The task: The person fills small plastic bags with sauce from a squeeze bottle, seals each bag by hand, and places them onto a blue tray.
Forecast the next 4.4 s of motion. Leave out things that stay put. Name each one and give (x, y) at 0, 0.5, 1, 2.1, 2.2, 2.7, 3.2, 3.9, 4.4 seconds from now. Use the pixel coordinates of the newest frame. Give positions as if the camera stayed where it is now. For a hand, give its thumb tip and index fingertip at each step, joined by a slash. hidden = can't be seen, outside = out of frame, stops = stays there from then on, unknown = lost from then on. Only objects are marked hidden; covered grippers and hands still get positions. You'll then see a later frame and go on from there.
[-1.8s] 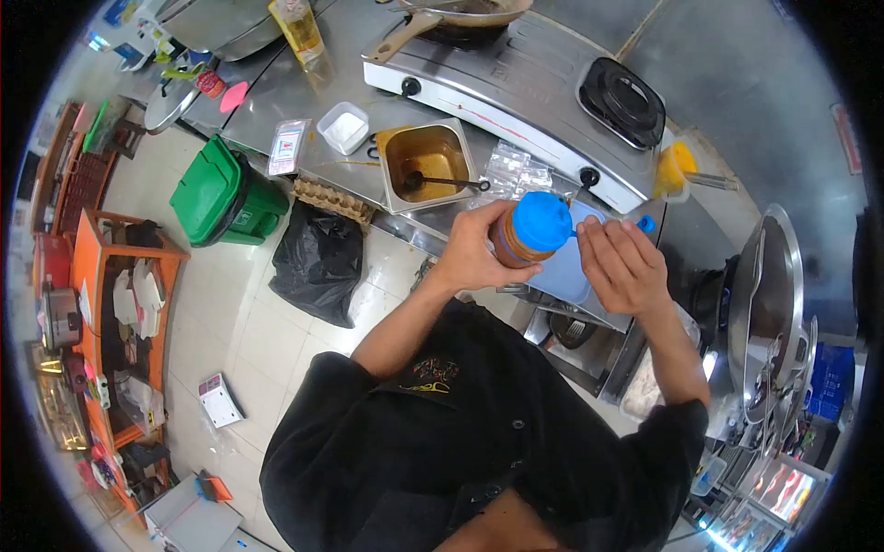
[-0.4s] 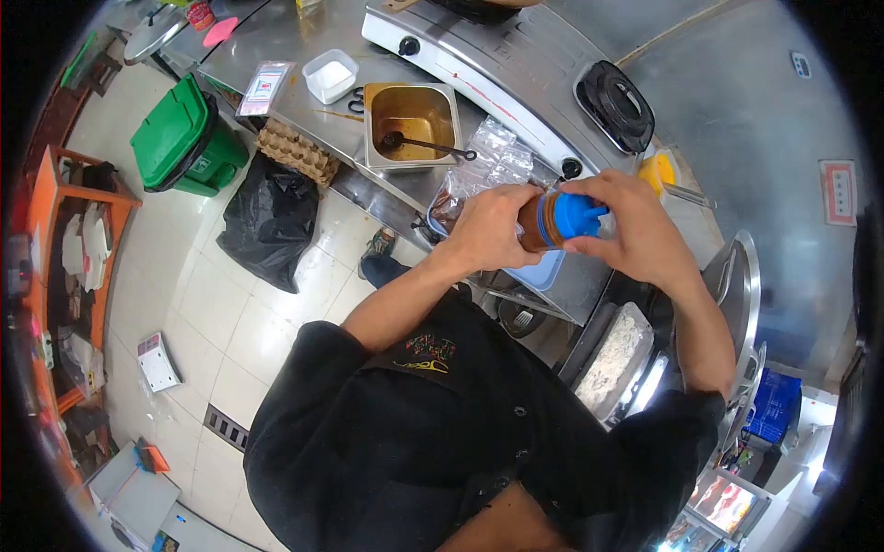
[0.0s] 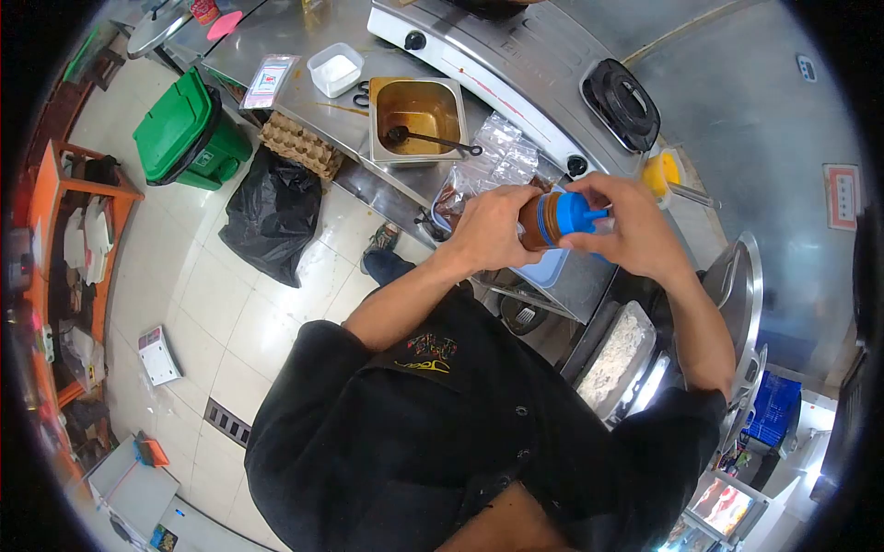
sauce squeeze bottle: (537, 224) (534, 223) (536, 220) (539, 221) (539, 221) (532, 222) (522, 216) (553, 236) (619, 293)
blue nozzle bottle cap: (576, 214) (570, 213) (579, 206) (572, 210) (573, 211) (565, 217) (569, 194) (588, 244) (648, 298)
stack of empty zip bags: (605, 224) (607, 220) (608, 216) (614, 202) (603, 218) hidden hidden hidden hidden
left hand: (541, 246)/(540, 196) (539, 247)/(538, 193) (533, 245)/(533, 191) (542, 241)/(538, 189) (543, 244)/(539, 192) (538, 246)/(541, 191) (531, 240)/(530, 196) (567, 267)/(575, 219) (620, 300)/(628, 272)
right hand: (573, 244)/(579, 196) (555, 231)/(579, 194) (578, 235)/(576, 175) (573, 207)/(598, 212) (573, 231)/(586, 193) (599, 213)/(594, 162) (555, 248)/(556, 236) (567, 256)/(594, 206) (635, 281)/(658, 281)

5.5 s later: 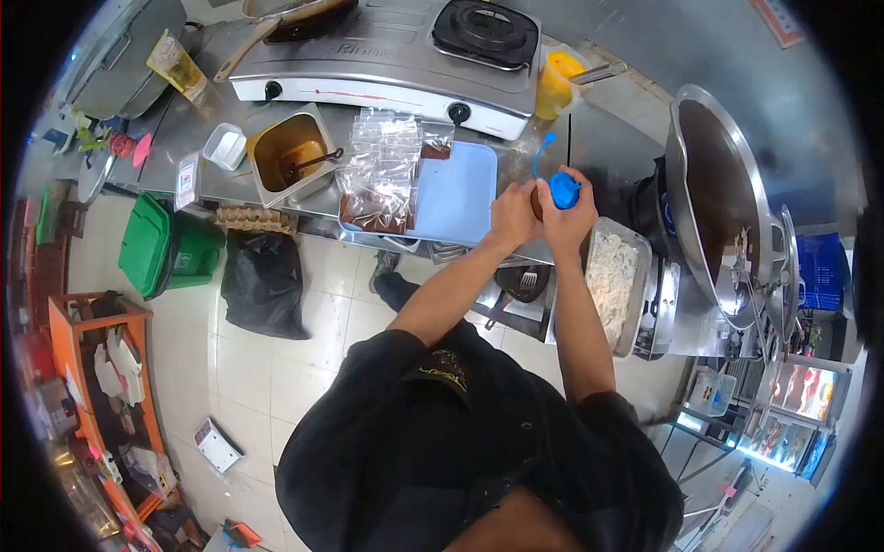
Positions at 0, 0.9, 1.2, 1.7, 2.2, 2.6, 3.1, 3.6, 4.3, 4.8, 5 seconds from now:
blue nozzle bottle cap: (564, 189) (562, 187) (562, 187) (562, 187) (562, 187) (562, 187) (563, 202) (493, 186) (529, 195) (562, 203) (514, 201)
stack of empty zip bags: hidden (434, 232) (405, 219) (402, 216) (428, 224) (432, 199) (432, 184) (430, 189) (426, 186) (423, 176) (419, 184)
small clear zip bag: hidden hidden (454, 216) (422, 210) (444, 221) (458, 197) (455, 184) (451, 184) (447, 186) (446, 178) (439, 183)
left hand: (548, 215)/(532, 188) (446, 248)/(457, 209) (428, 217)/(439, 208) (420, 221)/(419, 218) (435, 219)/(429, 220) (444, 198)/(438, 186) (455, 206)/(466, 167) (457, 201)/(460, 164) (456, 202)/(459, 165) (453, 193)/(453, 154) (446, 199)/(446, 171)
right hand: (539, 178)/(564, 167) (440, 218)/(441, 214) (476, 186)/(475, 188) (420, 209)/(432, 219) (447, 224)/(454, 233) (471, 200)/(477, 219) (567, 210)/(537, 190) (559, 181)/(550, 173) (573, 202)/(555, 185) (567, 203)/(542, 188) (567, 199)/(543, 179)

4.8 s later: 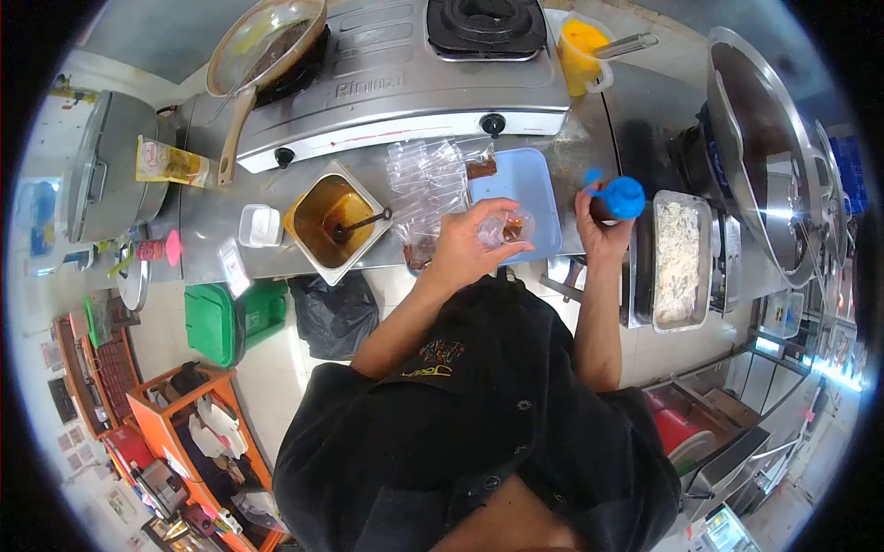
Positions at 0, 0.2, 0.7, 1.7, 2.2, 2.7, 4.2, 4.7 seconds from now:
sauce squeeze bottle: (604, 206) (617, 208) (627, 209) (601, 199) stops
blue nozzle bottle cap: (623, 197) (581, 219) (559, 223) (633, 188) stops
stack of empty zip bags: (490, 232) (488, 239) (499, 241) (474, 215) (455, 213) (449, 217) (449, 253) (465, 263)
small clear zip bag: (514, 228) (508, 233) (517, 237) (510, 205) (507, 206) (495, 206) (477, 157) (479, 160)
left hand: (525, 241)/(514, 201) (519, 248)/(511, 218) (526, 255)/(515, 223) (510, 219)/(499, 191) (490, 201)/(490, 199) (473, 202)/(472, 199) (461, 239)/(471, 219) (487, 253)/(486, 222)
right hand: (627, 195)/(598, 182) (632, 204)/(602, 183) (629, 203)/(625, 185) (527, 214)/(533, 206) (516, 204)/(537, 159) (516, 201)/(523, 177) (487, 146)/(491, 147) (478, 231)/(475, 222)

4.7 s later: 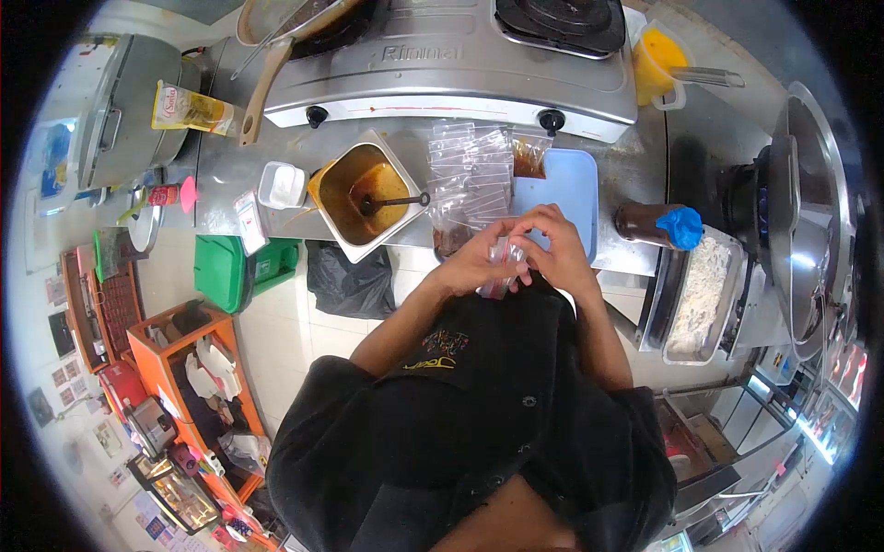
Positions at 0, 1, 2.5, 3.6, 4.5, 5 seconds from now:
sauce squeeze bottle: (644, 224) (644, 224) (644, 224) (659, 224) (646, 233) (672, 233)
blue nozzle bottle cap: (682, 228) (682, 228) (682, 228) (684, 224) (651, 226) (608, 245)
stack of empty zip bags: (500, 268) (501, 287) (568, 295) (524, 239) (534, 241) (545, 255)
small clear zip bag: hidden (544, 289) (584, 304) (545, 237) (566, 237) (567, 254)
left hand: (525, 263)/(529, 227) (529, 292)/(530, 283) (575, 299)/(569, 289) (550, 253)/(564, 215) (565, 251)/(567, 220) (576, 268)/(576, 232)
right hand: (520, 238)/(519, 228) (537, 262)/(562, 268) (593, 284)/(603, 294) (642, 211)/(688, 225) (675, 225)/(654, 201) (672, 221)/(672, 210)

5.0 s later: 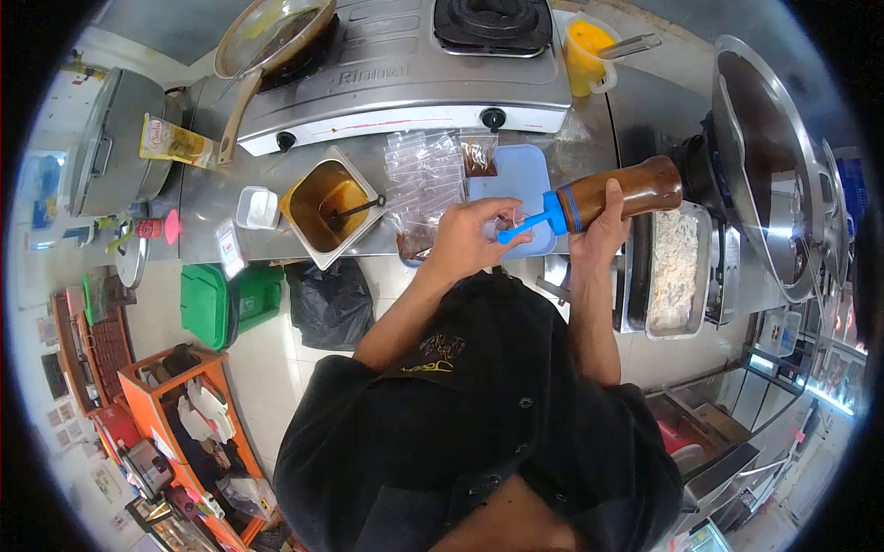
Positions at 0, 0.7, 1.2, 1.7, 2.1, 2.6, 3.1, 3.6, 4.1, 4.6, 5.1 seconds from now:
sauce squeeze bottle: (619, 193) (591, 195) stops
blue nozzle bottle cap: (554, 213) (621, 182) stops
stack of empty zip bags: (493, 229) (485, 221) (458, 209) (464, 216) (449, 216) (462, 281) (456, 261) (464, 256) (459, 244) (476, 251) (479, 245)
small clear zip bag: (514, 225) (516, 212) (511, 203) (508, 205) (488, 210) (475, 164) stops
small clear zip bag: hidden hidden hidden hidden hidden hidden hidden (494, 226) (478, 223) (489, 244) (502, 232)
left hand: (525, 238)/(518, 203) (521, 228)/(514, 194) (496, 201)/(493, 190) (497, 205)/(495, 205) (476, 207)/(477, 210) (471, 261)/(480, 236) (470, 253)/(470, 211) (489, 257)/(485, 221) (481, 237)/(475, 238) (487, 250)/(483, 260) (509, 249)/(509, 209)
right hand: (613, 178)/(615, 173) (611, 185)/(596, 171) (530, 205)/(535, 187) (504, 200)/(522, 158) (495, 197)/(501, 180) (477, 147)/(480, 141) (479, 162)/(482, 154) (498, 203)/(501, 195) (477, 232)/(494, 238) (488, 246)/(495, 253) (514, 238)/(522, 238)

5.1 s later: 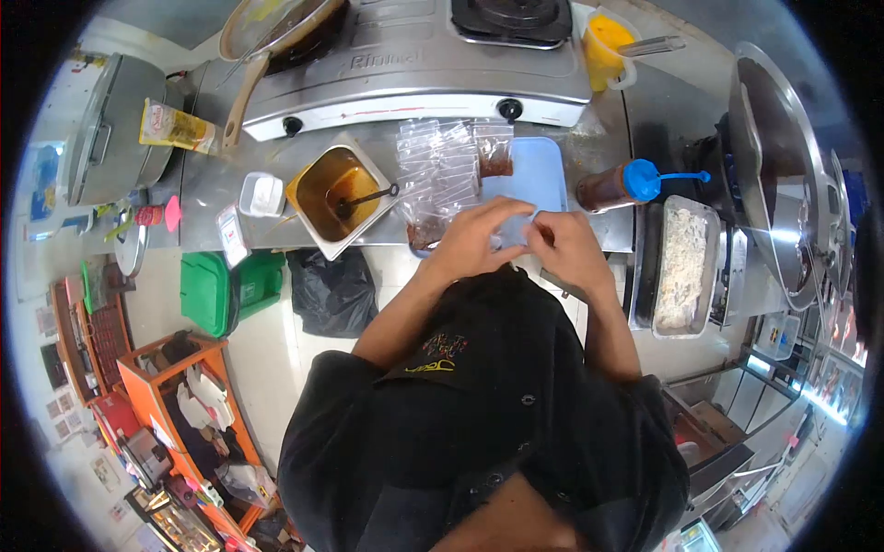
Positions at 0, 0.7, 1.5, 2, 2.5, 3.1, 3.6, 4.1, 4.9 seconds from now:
blue nozzle bottle cap: (641, 179) (561, 196) (621, 185) (640, 175) stops
stack of empty zip bags: (497, 240) (511, 215) (513, 212) (503, 201) (477, 203) (463, 208) (471, 277) (472, 267) (476, 249)
small clear zip bag: (519, 228) (534, 203) (536, 203) (533, 193) (528, 195) (508, 198) (493, 168) (486, 158) (486, 158)
left hand: (527, 246)/(530, 205) (538, 224)/(534, 182) (548, 220)/(542, 183) (539, 200)/(531, 172) (511, 184)/(511, 185) (490, 185)/(494, 188) (482, 257)/(485, 226) (496, 253)/(493, 208) (500, 247)/(494, 247)
right hand: (531, 233)/(539, 234) (633, 171)/(620, 161) (627, 179)/(608, 168) (546, 203)/(550, 192) (531, 188)/(556, 144) (525, 192)/(529, 174) (498, 157)/(499, 153) (484, 232)/(480, 225) (498, 238)/(510, 240)

